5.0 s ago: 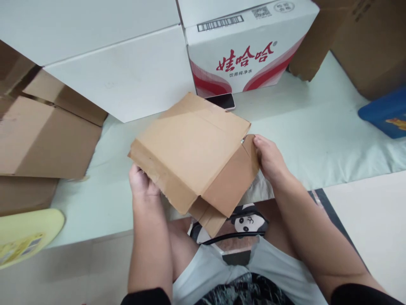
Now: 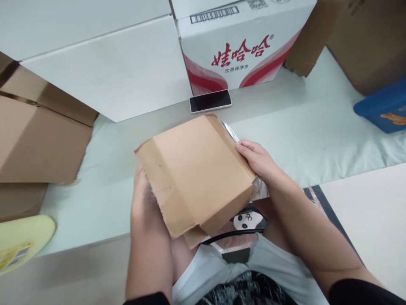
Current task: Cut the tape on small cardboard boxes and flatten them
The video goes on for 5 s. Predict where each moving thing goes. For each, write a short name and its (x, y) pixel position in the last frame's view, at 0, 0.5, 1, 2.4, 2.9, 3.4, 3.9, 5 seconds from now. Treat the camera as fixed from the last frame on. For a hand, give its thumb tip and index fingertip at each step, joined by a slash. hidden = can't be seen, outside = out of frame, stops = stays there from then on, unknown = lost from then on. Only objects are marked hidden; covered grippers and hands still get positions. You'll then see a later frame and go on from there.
small brown cardboard box: (195, 175) (188, 160) (187, 151) (167, 136) (178, 129) (154, 134) (378, 36) (317, 24)
right hand: (233, 147)/(236, 155) (237, 145)/(233, 147) (240, 144)/(248, 126) (227, 156)/(229, 138) (235, 144)/(249, 130) (239, 158)/(230, 143) (369, 133)/(339, 120) unknown

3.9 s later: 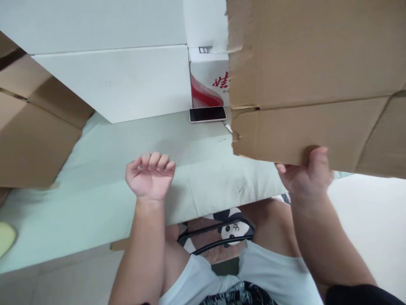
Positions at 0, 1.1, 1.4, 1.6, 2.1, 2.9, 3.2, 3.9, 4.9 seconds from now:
small brown cardboard box: (324, 89) (292, 76) (292, 76) (292, 76) hidden hidden hidden hidden hidden
narrow brown cardboard box with notched flaps: (32, 142) (32, 142) (32, 142) (32, 142) outside (168, 204) (197, 195) (203, 176) (181, 164)
left hand: (142, 158)/(143, 172) (156, 156)/(153, 173) (143, 165)/(141, 184) (113, 180)/(111, 200) outside/(1, 261) (61, 196)/(72, 170) (128, 182)/(148, 176) (125, 159)/(149, 167) (111, 166)/(135, 179)

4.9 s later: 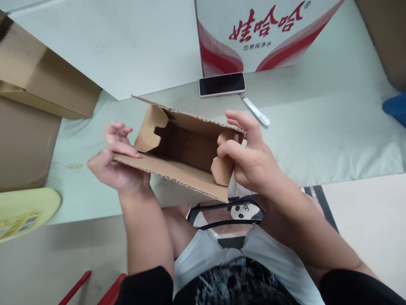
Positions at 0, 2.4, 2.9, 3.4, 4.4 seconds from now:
narrow brown cardboard box with notched flaps: (183, 148) (190, 140) stops
left hand: (102, 149)/(133, 163) (89, 149)/(159, 138) (99, 147)/(157, 142) (82, 153)/(157, 145) (87, 152)/(154, 148)

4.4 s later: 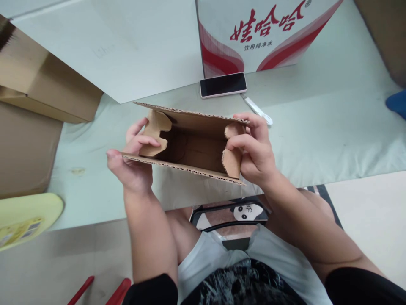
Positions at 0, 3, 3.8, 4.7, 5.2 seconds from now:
narrow brown cardboard box with notched flaps: (190, 144) (191, 144) (201, 150) (201, 161) (197, 156)
left hand: (92, 156)/(158, 150) (93, 156)/(159, 149) (150, 146)/(154, 144) unknown
right hand: (231, 147)/(223, 151) (230, 150)/(227, 148) (251, 158)/(246, 154) (264, 170)/(245, 157) (246, 165)/(250, 147)

